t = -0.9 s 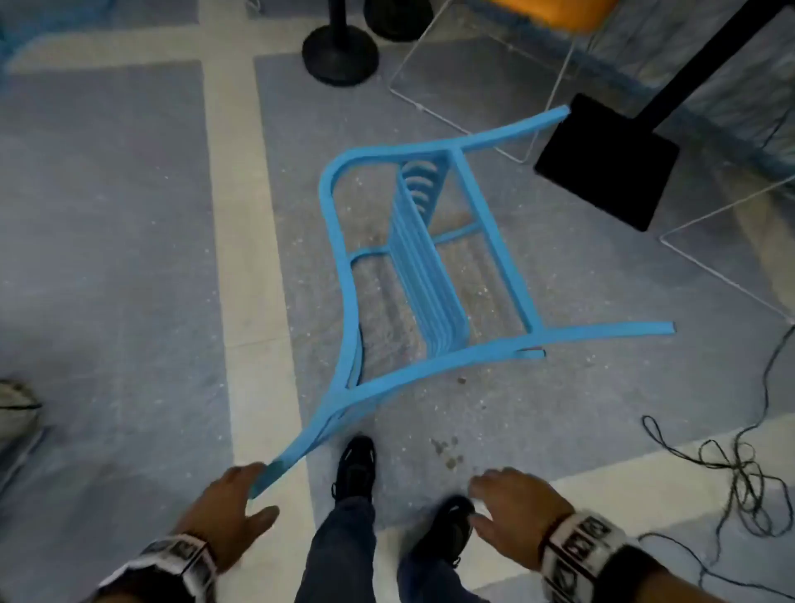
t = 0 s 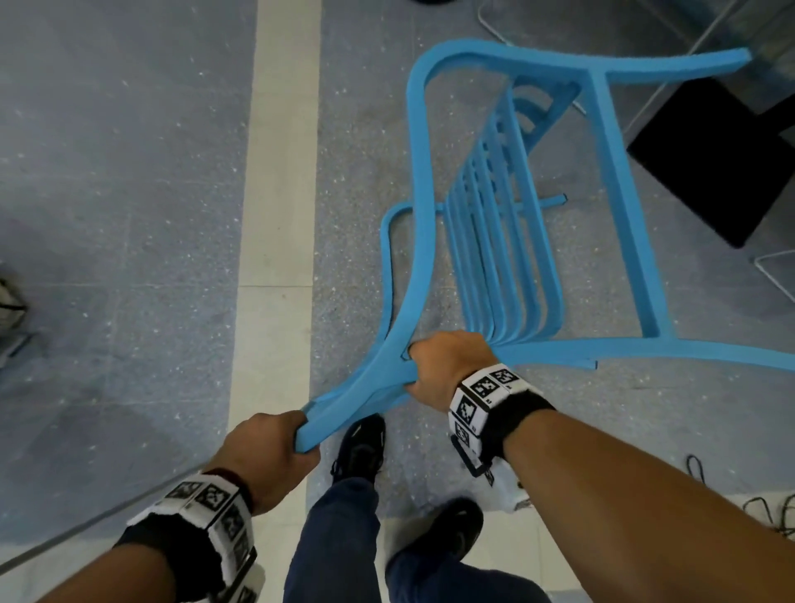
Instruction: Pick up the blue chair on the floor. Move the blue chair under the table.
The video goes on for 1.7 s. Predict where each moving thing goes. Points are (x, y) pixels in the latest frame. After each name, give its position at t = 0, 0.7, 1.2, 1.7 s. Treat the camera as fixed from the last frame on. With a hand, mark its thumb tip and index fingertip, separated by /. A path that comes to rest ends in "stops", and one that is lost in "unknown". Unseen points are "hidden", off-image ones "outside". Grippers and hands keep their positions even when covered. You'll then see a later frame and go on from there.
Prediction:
blue slatted plastic armchair: (497, 242) outside outside outside
left hand: (317, 444)/(303, 453) outside unknown
right hand: (401, 379)/(410, 365) (712, 278)/(726, 284) outside outside

